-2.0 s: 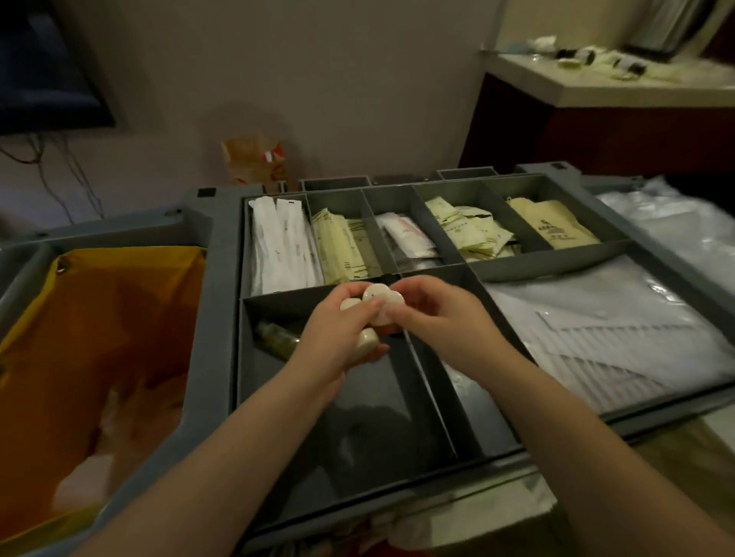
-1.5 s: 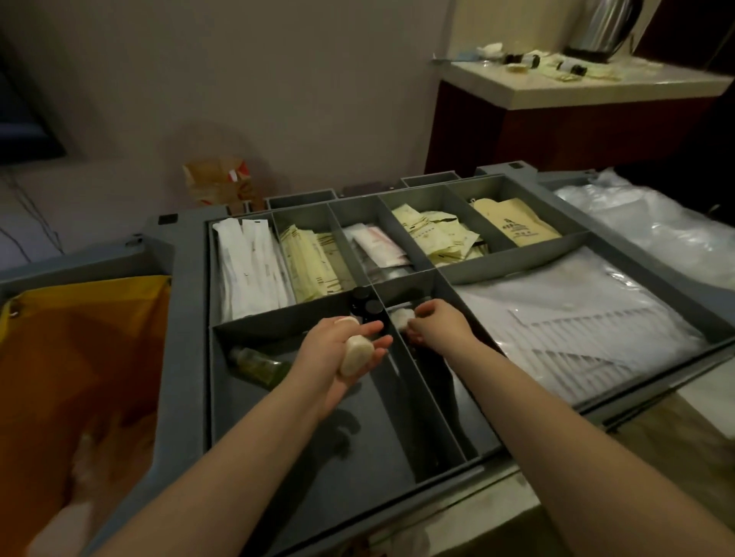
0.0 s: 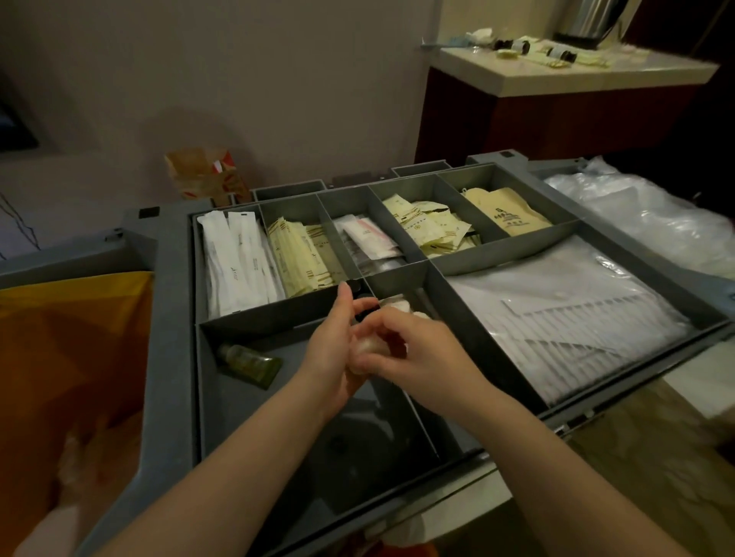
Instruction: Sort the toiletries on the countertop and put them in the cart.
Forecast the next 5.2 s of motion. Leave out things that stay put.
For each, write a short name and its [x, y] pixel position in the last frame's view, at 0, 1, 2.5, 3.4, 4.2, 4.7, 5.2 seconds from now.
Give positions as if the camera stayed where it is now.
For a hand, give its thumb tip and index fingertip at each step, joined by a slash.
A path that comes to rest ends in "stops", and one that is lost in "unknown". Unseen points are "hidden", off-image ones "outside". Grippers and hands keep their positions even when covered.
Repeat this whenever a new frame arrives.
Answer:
round white soap: [370, 349] [475, 371] stops
long white packet: hidden hidden hidden [583, 53] [564, 43] [573, 51] [593, 42]
long yellow striped packet: hidden hidden hidden [580, 68] [584, 72] [590, 71] [610, 62]
small dark bottle with white label: hidden hidden hidden [568, 48] [553, 46] [561, 36] [585, 29]
left hand: [348, 281]/[388, 296] [662, 345]/[681, 349] outside [581, 40]/[556, 33] [561, 48]/[546, 41] [576, 34]/[552, 33] [603, 21]/[576, 31]
right hand: [350, 354]/[345, 333] outside outside [595, 39]/[579, 34] [571, 50]/[562, 55] [573, 38]/[560, 45] [595, 33]/[581, 33]

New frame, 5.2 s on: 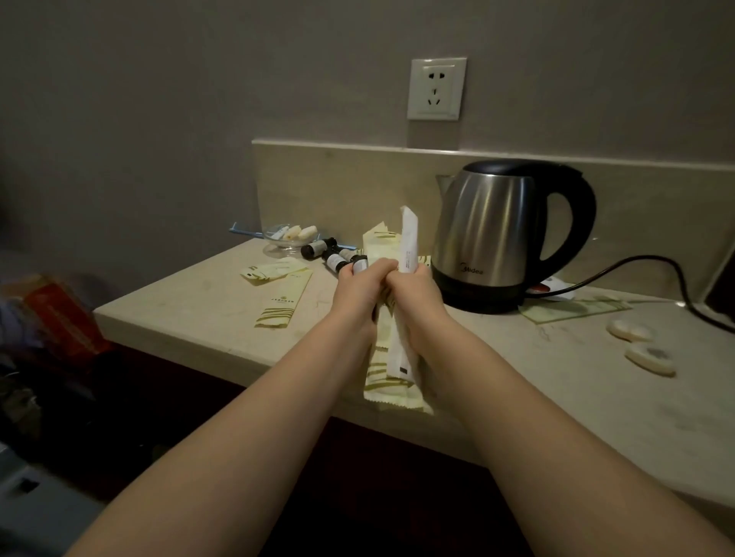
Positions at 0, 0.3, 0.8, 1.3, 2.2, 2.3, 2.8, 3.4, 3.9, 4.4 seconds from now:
long white packet: [405, 293] [420, 268] outside hidden hidden hidden outside outside outside hidden
wide yellow sachet: hidden hidden [269, 522] hidden hidden hidden outside outside outside outside
long yellow striped packet: [385, 356] [403, 355] hidden hidden hidden hidden hidden outside outside outside
small dark bottle with white label: [359, 265] [355, 233] outside hidden hidden hidden outside outside outside outside
left hand: [402, 260]/[379, 263] [411, 235]/[407, 235] outside unknown
right hand: [380, 278]/[395, 268] [381, 254]/[392, 221] outside unknown

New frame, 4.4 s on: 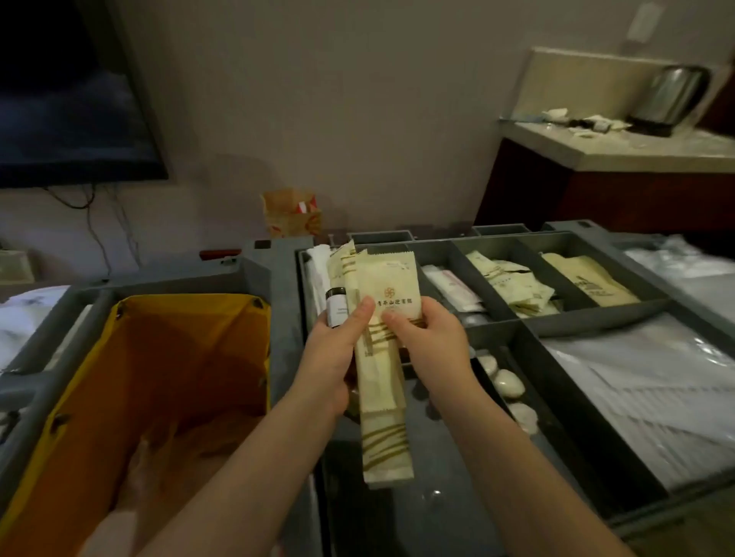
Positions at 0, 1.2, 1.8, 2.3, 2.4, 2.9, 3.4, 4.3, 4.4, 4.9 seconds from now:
wide yellow sachet: [388, 293] [525, 283] stops
long yellow striped packet: [377, 356] [457, 318] [418, 275] [411, 281] [411, 281] hidden hidden hidden hidden hidden
long yellow striped packet: [384, 419] [460, 386] [376, 359] [382, 355] [382, 356] [396, 304] [409, 290] [426, 323] stops
long yellow striped packet: hidden hidden hidden hidden hidden [391, 278] [387, 290] [418, 286] [415, 273] [413, 269]
long yellow striped packet: hidden [392, 253] [330, 260] [329, 269] [330, 269] [330, 296] [326, 294] [333, 298] stops
small dark bottle with white label: [336, 308] [395, 296] [329, 294] [333, 302] [334, 303] [321, 305] [316, 302] [319, 301] stops
left hand: [375, 302]/[366, 298] [431, 290]/[405, 283] [361, 294]/[338, 283] [365, 299]/[344, 288] [364, 300]/[345, 288] [354, 305]/[328, 293] stops
right hand: [382, 308]/[386, 299] [435, 314]/[430, 271] [410, 275]/[413, 263] [371, 314]/[368, 298] [367, 329]/[369, 303] [387, 280]/[389, 271] [402, 256]/[409, 252] [392, 288]/[400, 259] [384, 306]/[378, 292] [383, 283]/[378, 279]

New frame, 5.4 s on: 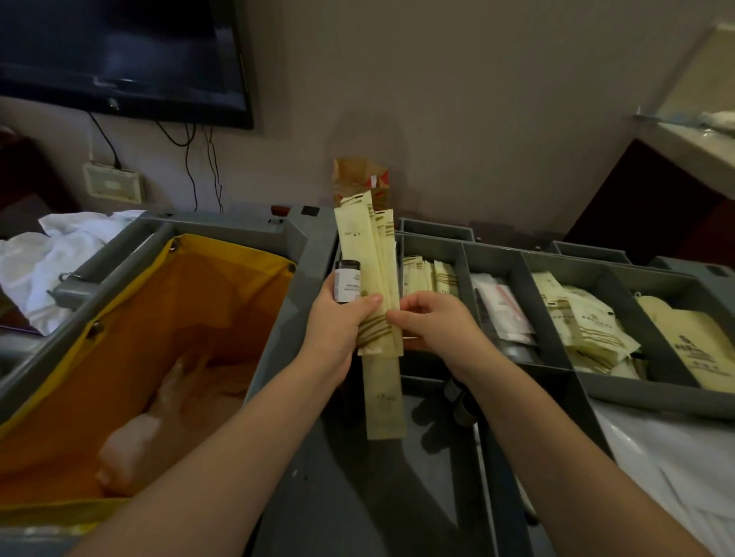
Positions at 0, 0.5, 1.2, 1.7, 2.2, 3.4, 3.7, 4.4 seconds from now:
long yellow striped packet: [388, 276] [409, 269] [416, 277] [416, 277] hidden hidden hidden hidden
long yellow striped packet: [365, 270] [354, 274] [360, 270] [364, 267] [438, 270] [414, 287] [414, 287] hidden
long yellow striped packet: [382, 385] [377, 376] [378, 374] [366, 373] [364, 353] [444, 287] [436, 287] [436, 287]
small dark bottle with white label: [347, 281] [336, 281] [343, 283] [348, 283] [341, 282] [357, 294] [384, 303] [443, 327]
left hand: [379, 295]/[362, 266] [367, 296]/[349, 268] [372, 295]/[352, 267] [381, 298]/[366, 270] [373, 296]/[353, 269] [375, 289]/[369, 282] [389, 296]/[397, 285] [447, 330]/[454, 307]
right hand: [383, 311]/[386, 310] [425, 286]/[421, 288] [370, 311]/[374, 293] [388, 307]/[382, 313] [459, 276]/[450, 298] [450, 265]/[458, 255] [410, 314]/[408, 292] [449, 355]/[457, 330]

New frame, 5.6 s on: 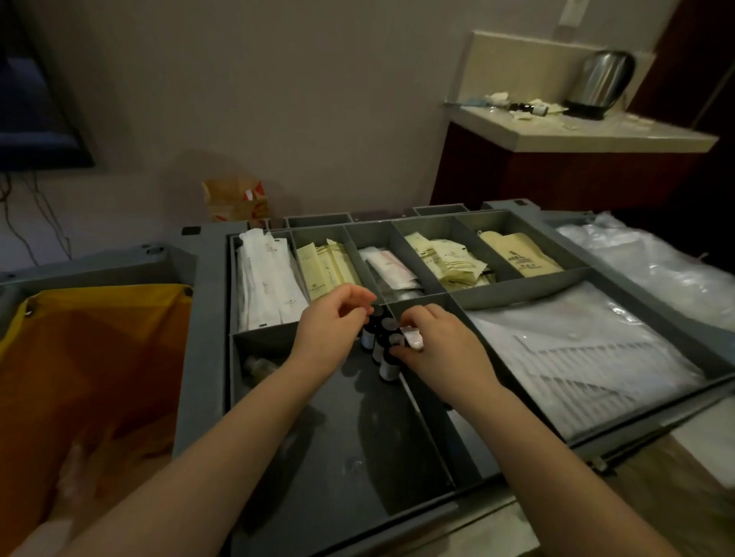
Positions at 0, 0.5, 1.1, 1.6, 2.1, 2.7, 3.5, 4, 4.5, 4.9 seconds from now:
long yellow striped packet: hidden hidden hidden hidden hidden [595, 120] [595, 120] [599, 132] [609, 124] [589, 102]
pair of round white soaps: hidden hidden hidden [644, 121] [644, 121] [644, 121] [644, 121] [652, 127] [624, 120] [599, 114]
left hand: [361, 306]/[378, 297] [482, 310]/[506, 304] outside outside outside outside [634, 117]/[613, 110] [630, 126]/[615, 120] [649, 111]/[634, 112] [628, 94]/[629, 93]
right hand: [391, 340]/[396, 315] [578, 289]/[566, 282] outside outside outside outside [628, 115]/[614, 106] [651, 124]/[647, 125] [660, 95]/[664, 104] [636, 101]/[623, 79]

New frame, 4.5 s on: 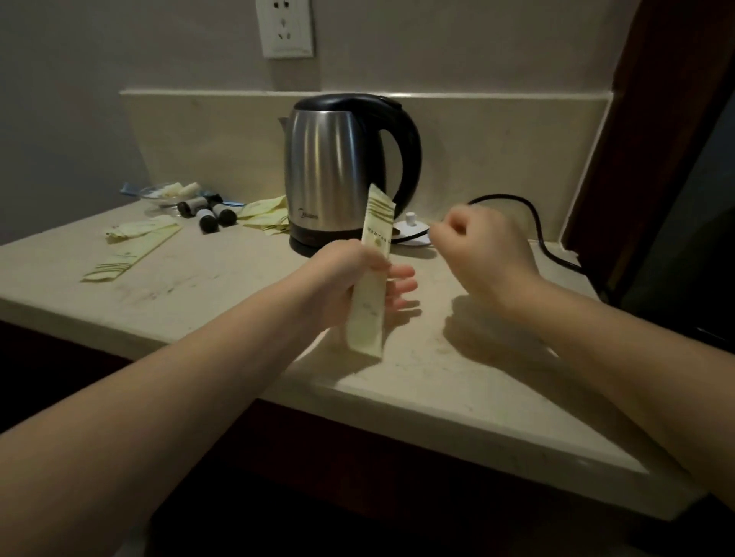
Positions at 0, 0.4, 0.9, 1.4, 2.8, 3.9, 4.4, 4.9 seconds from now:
long yellow striped packet: [372, 271] [191, 217] [47, 232] [68, 255] [178, 235] [163, 213] outside hidden
pair of round white soaps: [305, 278] [182, 252] [41, 223] [59, 246] [159, 230] hidden hidden hidden
long yellow striped packet: [131, 253] [131, 253] [131, 253] [131, 253] [173, 251] [178, 235] outside hidden
small yellow sachet: [138, 229] [138, 229] [138, 229] [124, 244] [172, 237] [177, 215] hidden hidden
bunch of yellow sachets: [264, 214] [264, 214] [264, 214] [264, 214] [264, 214] [185, 156] outside hidden
left hand: [392, 266]/[393, 255] [227, 211]/[248, 207] [46, 202]/[44, 197] [61, 222]/[72, 231] [168, 206]/[173, 206] [156, 193]/[153, 184] outside unknown
right hand: [433, 221]/[452, 250] [194, 237]/[200, 170] [123, 233]/[154, 200] [87, 249]/[107, 244] [145, 204]/[163, 208] [187, 147]/[186, 134] outside unknown

